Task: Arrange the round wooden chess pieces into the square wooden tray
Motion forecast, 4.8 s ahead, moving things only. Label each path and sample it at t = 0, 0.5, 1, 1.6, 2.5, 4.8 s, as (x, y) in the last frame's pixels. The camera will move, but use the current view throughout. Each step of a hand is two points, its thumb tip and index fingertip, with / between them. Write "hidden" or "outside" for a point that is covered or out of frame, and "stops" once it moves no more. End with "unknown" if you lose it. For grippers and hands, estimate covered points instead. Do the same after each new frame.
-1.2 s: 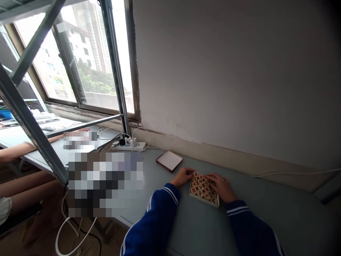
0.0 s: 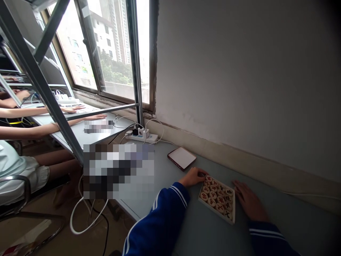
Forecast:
right hand: (235, 191)/(233, 181) (251, 194)/(249, 184) (225, 198)/(219, 189) (247, 196)/(247, 194) (241, 202)/(243, 198) unknown

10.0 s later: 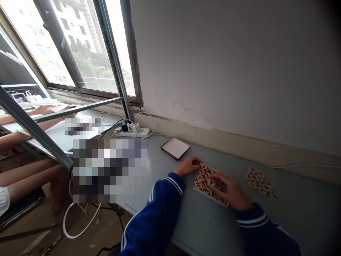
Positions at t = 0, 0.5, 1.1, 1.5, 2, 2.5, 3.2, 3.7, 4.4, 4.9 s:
black smartphone with charging cable: (103, 176) (103, 176) (103, 176) (103, 176) (103, 176) (103, 176) (103, 176) (97, 182) (103, 172) (106, 149)
left hand: (202, 167)/(204, 165) (203, 166)/(203, 166) (202, 166)/(202, 166) (202, 167)/(202, 166) (202, 166)/(202, 166) (202, 167)/(203, 166) (120, 188)/(116, 177) (102, 191)/(96, 181) (113, 174)/(100, 162) (113, 151)/(99, 142)
right hand: (215, 184)/(211, 179) (235, 179)/(231, 174) (209, 171)/(207, 168) (242, 174)/(239, 172) (206, 178)/(202, 172) (209, 176)/(206, 172) (244, 181)/(240, 179) (241, 181)/(237, 179) (236, 183)/(232, 179) (236, 182)/(232, 179)

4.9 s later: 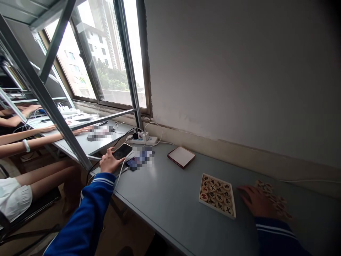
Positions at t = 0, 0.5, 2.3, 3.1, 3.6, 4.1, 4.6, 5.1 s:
left hand: (125, 156)/(114, 148) (133, 149)/(133, 145) (199, 175)/(202, 174) (198, 174)/(203, 174) (196, 170)/(199, 169) stops
right hand: (242, 193)/(238, 190) (240, 191)/(237, 186) (244, 189)/(241, 184) (208, 191)/(203, 186) (250, 187)/(246, 186) (218, 180)/(219, 180) (218, 180)/(215, 179) (218, 177)/(216, 179)

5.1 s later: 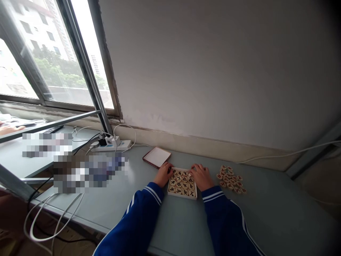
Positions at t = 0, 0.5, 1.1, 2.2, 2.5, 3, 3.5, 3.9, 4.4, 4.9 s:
right hand: (192, 172)/(191, 174) (193, 172)/(195, 170) (206, 171)/(203, 167) (190, 174)/(186, 173) (192, 171)/(190, 169) (211, 171)/(209, 169) (188, 176)/(178, 176) (188, 171)/(185, 169) (207, 171)/(204, 168) (180, 173)/(177, 172)

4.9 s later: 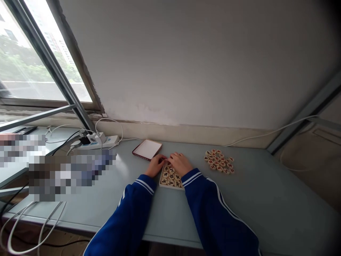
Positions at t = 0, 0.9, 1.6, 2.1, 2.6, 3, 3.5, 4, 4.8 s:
right hand: (171, 163)/(169, 162) (195, 163)/(193, 161) (195, 164)/(191, 163) (185, 169)/(179, 165) (195, 161)/(192, 159) (188, 165)/(182, 163) (177, 173)/(168, 171) (191, 160)/(188, 156) (203, 167)/(201, 165)

